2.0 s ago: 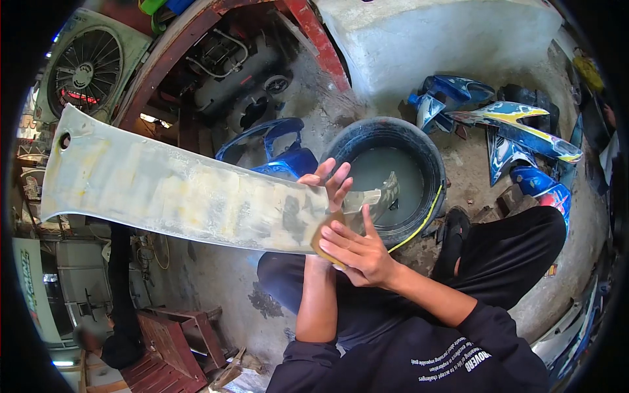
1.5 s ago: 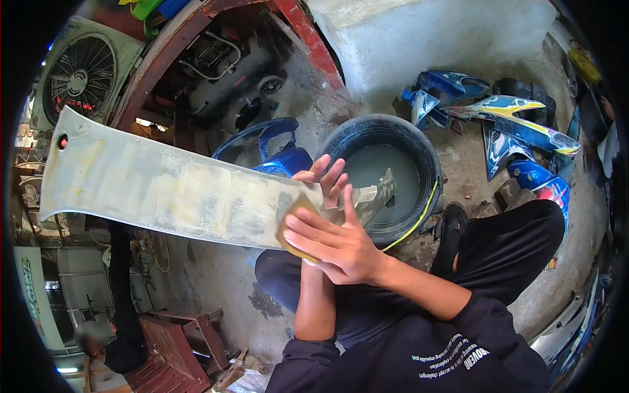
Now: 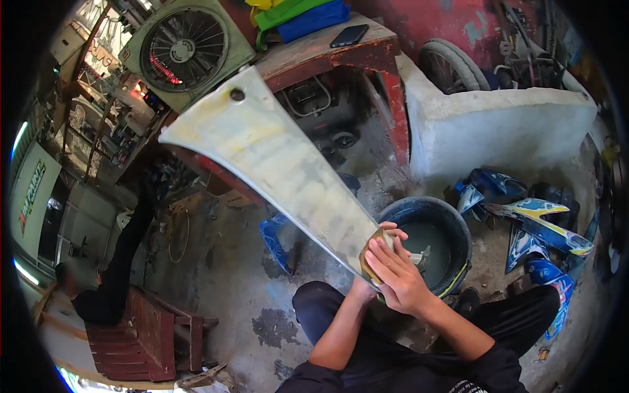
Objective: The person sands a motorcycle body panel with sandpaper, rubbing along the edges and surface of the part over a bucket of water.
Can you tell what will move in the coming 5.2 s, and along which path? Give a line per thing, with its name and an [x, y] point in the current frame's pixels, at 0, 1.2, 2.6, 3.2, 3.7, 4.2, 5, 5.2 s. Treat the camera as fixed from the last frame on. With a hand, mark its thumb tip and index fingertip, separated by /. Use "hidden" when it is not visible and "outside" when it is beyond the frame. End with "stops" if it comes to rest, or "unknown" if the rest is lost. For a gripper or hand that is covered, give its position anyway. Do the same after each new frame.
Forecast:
long cream motorcycle body panel: [339, 221] [445, 142] [503, 231] [536, 239] [540, 234] [539, 238] [506, 255] [505, 254]
yellow-brown sandpaper: [375, 255] [466, 170] [417, 228] [407, 265] [413, 266] [406, 253] [435, 242] [436, 241]
left hand: [377, 244]/[387, 225] [459, 169]/[442, 156] [404, 234]/[411, 224] [407, 261]/[403, 261] [412, 265]/[409, 264] [404, 250]/[400, 246] [433, 238]/[424, 224] [434, 239]/[428, 225]
right hand: [379, 278]/[366, 253] [449, 214]/[496, 160] [551, 204]/[535, 191] [570, 207]/[560, 199] [571, 204]/[560, 198] [575, 208]/[565, 201] [563, 226]/[552, 216] [567, 227]/[555, 215]

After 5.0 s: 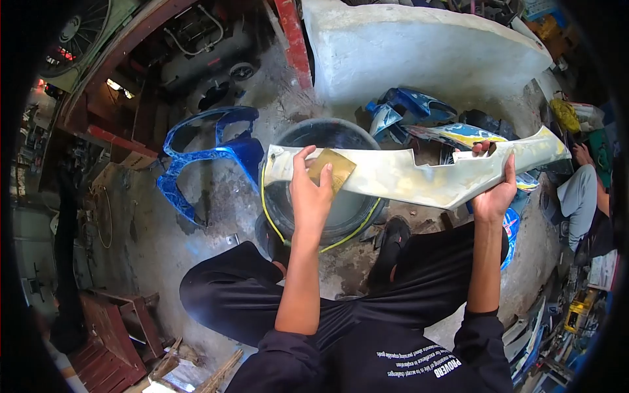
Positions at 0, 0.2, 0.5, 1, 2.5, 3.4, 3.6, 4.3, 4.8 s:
long cream motorcycle body panel: [432, 184] [431, 183] [423, 189] [421, 195] [419, 197] [412, 203] stops
yellow-brown sandpaper: [332, 171] [331, 170] [328, 175] [324, 185] [313, 186] [304, 189] [305, 192] [331, 196] [302, 195]
left hand: [328, 166]/[315, 149] [327, 167]/[316, 150] [323, 176]/[321, 163] [325, 219]/[325, 181] [309, 212]/[308, 176] [306, 218]/[306, 181] [307, 222]/[308, 184] [323, 225]/[333, 188] [310, 222]/[302, 186]
right hand: [510, 158]/[494, 144] [515, 160]/[498, 142] [500, 161]/[486, 147] [494, 163]/[478, 150] [491, 163]/[476, 153] [483, 162]/[472, 154] [480, 162]/[471, 155] [479, 161]/[469, 155] [469, 166]/[466, 158]

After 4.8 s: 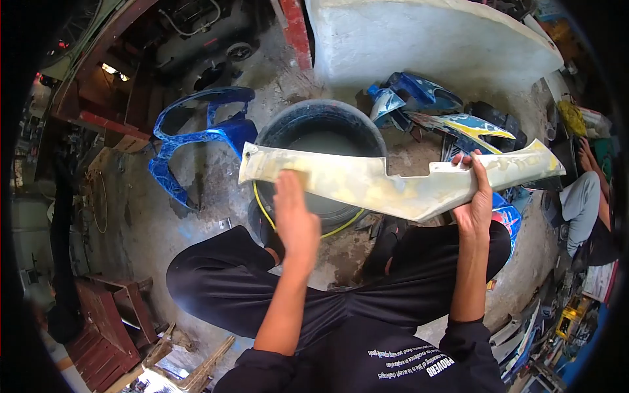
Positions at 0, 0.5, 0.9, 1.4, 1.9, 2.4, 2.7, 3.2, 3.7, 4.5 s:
long cream motorcycle body panel: [408, 196] [407, 196] [407, 195] [407, 195] [407, 199] [405, 205] [404, 205] [403, 206] [398, 207] [408, 206]
yellow-brown sandpaper: [294, 181] [325, 186] [369, 200] [366, 204] [258, 165] [283, 170] [304, 171] [277, 176] [332, 176] [364, 180]
left hand: [301, 210]/[294, 172] [324, 221]/[326, 179] [352, 232]/[363, 187] [344, 230]/[366, 198] [265, 166]/[261, 147] [304, 180]/[293, 159] [321, 191]/[314, 164] [294, 181]/[283, 164] [348, 193]/[338, 171] [378, 198]/[372, 176]

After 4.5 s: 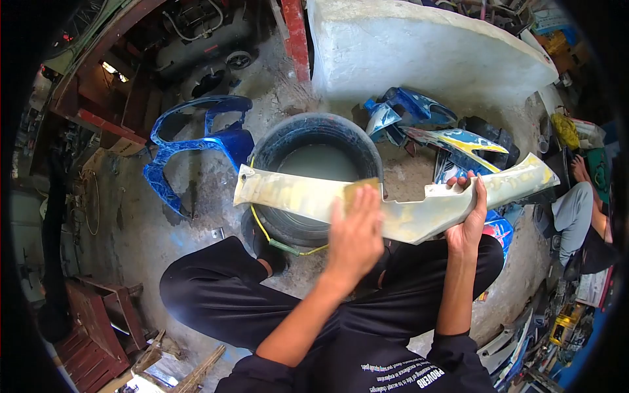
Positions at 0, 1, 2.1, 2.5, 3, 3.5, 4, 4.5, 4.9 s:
yellow-brown sandpaper: [361, 195] [309, 183] [342, 193] [361, 200] [303, 182] [355, 203] [317, 185] [343, 184] [374, 191]
left hand: [374, 213]/[369, 190] [327, 197]/[322, 178] [359, 212]/[353, 190] [371, 218]/[370, 197] [324, 196]/[320, 177] [366, 226]/[368, 203] [347, 202]/[340, 182] [361, 196]/[350, 178] [386, 209]/[383, 189]
right hand: [481, 181]/[469, 174] [481, 181]/[470, 175] [469, 179]/[469, 169] [470, 180]/[469, 169] [468, 182]/[467, 172] [471, 180]/[469, 170] stops

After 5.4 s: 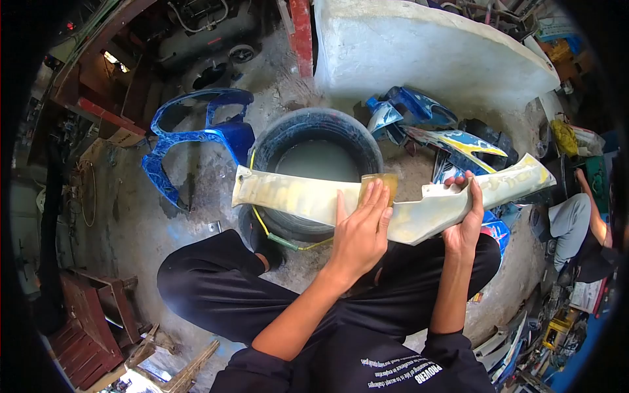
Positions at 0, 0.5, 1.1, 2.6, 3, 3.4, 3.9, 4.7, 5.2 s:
yellow-brown sandpaper: [378, 191] [372, 195] [351, 203] [377, 217] [356, 210] [357, 214] [368, 233] [337, 210] [382, 233]
left hand: [381, 206]/[377, 186] [383, 217]/[378, 193] [364, 225]/[358, 201] [385, 239]/[386, 217] [367, 232]/[368, 211] [366, 236]/[360, 204] [351, 256]/[380, 224] [333, 237]/[342, 201] [376, 256]/[384, 222]

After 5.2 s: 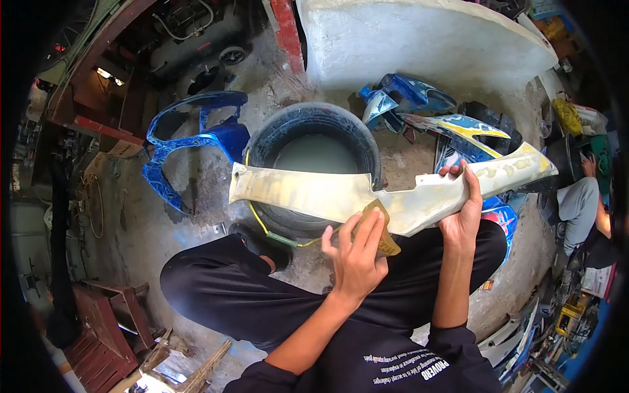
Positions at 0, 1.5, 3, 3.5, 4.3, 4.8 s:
long cream motorcycle body panel: [397, 209] [393, 210] [385, 196] [391, 194] stops
yellow-brown sandpaper: [377, 226] [267, 203] [349, 214] [408, 231] [360, 207] [313, 194]
left hand: [373, 250]/[378, 215] [280, 209]/[268, 191] [344, 227]/[339, 196] [404, 248]/[412, 216] [356, 225]/[354, 193] [320, 210]/[313, 182]
right hand: [468, 168]/[462, 160] [466, 173]/[459, 167] [454, 171]/[448, 172] stops

